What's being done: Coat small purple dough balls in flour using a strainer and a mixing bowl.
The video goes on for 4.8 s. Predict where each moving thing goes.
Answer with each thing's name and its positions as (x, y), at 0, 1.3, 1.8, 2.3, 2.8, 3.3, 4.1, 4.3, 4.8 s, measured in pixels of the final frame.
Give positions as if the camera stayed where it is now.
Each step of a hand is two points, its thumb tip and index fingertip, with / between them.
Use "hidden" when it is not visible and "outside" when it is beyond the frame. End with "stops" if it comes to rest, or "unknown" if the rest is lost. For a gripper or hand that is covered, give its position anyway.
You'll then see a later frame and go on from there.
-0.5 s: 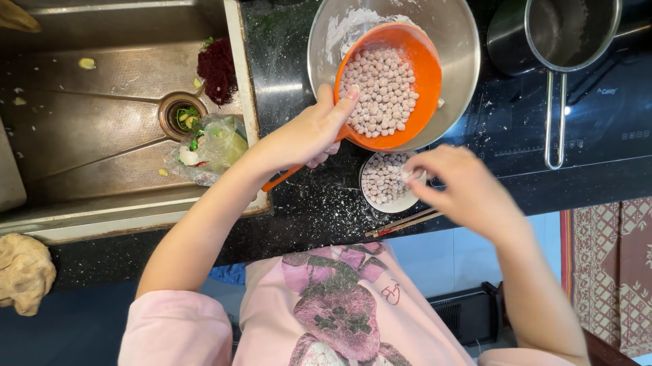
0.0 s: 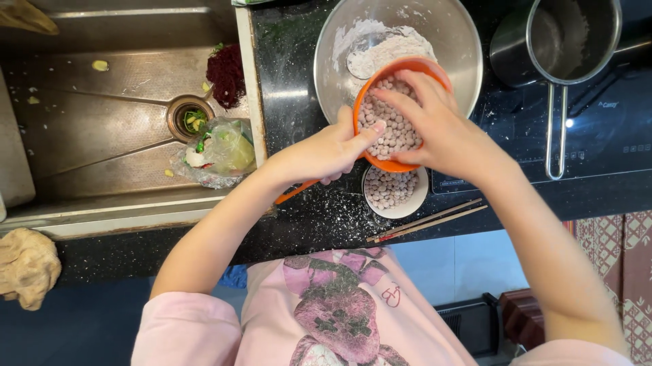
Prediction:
orange plastic strainer: (401, 114) (395, 92) (396, 93) (400, 93) (401, 96) (395, 90) (394, 101) stops
pile of floured purple dough balls: (389, 120) (383, 101) (380, 114) (378, 110) (381, 105) (386, 98) (386, 104) stops
handful of floured purple dough balls: hidden hidden (396, 85) (407, 85) (417, 90) (447, 145) (418, 185) (413, 186) hidden
left hand: (380, 122)/(356, 122) (374, 97)/(354, 109) (370, 98)/(353, 102) (373, 97)/(357, 107) (372, 100)/(358, 114) (365, 93)/(354, 99) (364, 99)/(359, 98) stops
right hand: (394, 153)/(379, 90) (383, 78)/(372, 86) (412, 64)/(378, 60) (427, 62)/(400, 53) (426, 63)/(408, 70) (459, 119)/(451, 130) (441, 171)/(422, 171) (448, 175)/(420, 172) (462, 183)/(430, 182)

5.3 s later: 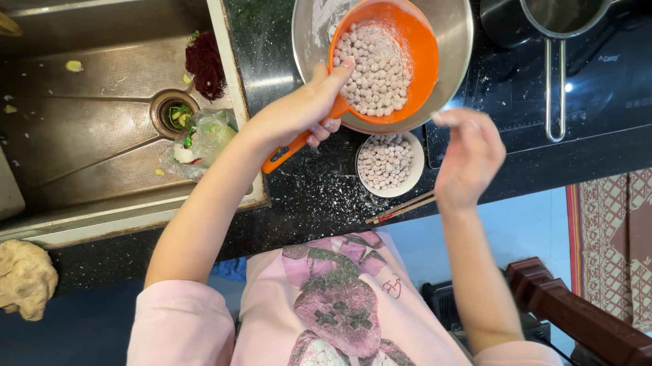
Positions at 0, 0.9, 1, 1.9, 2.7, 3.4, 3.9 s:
orange plastic strainer: (383, 63) (370, 49) (372, 52) (380, 47) (388, 48) stops
pile of floured purple dough balls: (373, 70) (362, 65) (362, 69) (369, 68) (370, 81) (371, 75) (380, 59)
handful of floured purple dough balls: hidden hidden hidden hidden (380, 42) (400, 48) (427, 84)
left hand: (349, 64)/(339, 76) (350, 60)/(331, 73) (349, 61)/(327, 72) (355, 46)/(338, 68) (356, 54)/(346, 71) (361, 56)/(350, 66) (362, 51)/(350, 68)
right hand: (493, 129)/(465, 120) (387, 37)/(382, 37) (379, 41)/(379, 39) (353, 84)/(359, 42) (400, 5)/(367, 9) (415, 13)/(395, 9) (446, 59)/(430, 55)

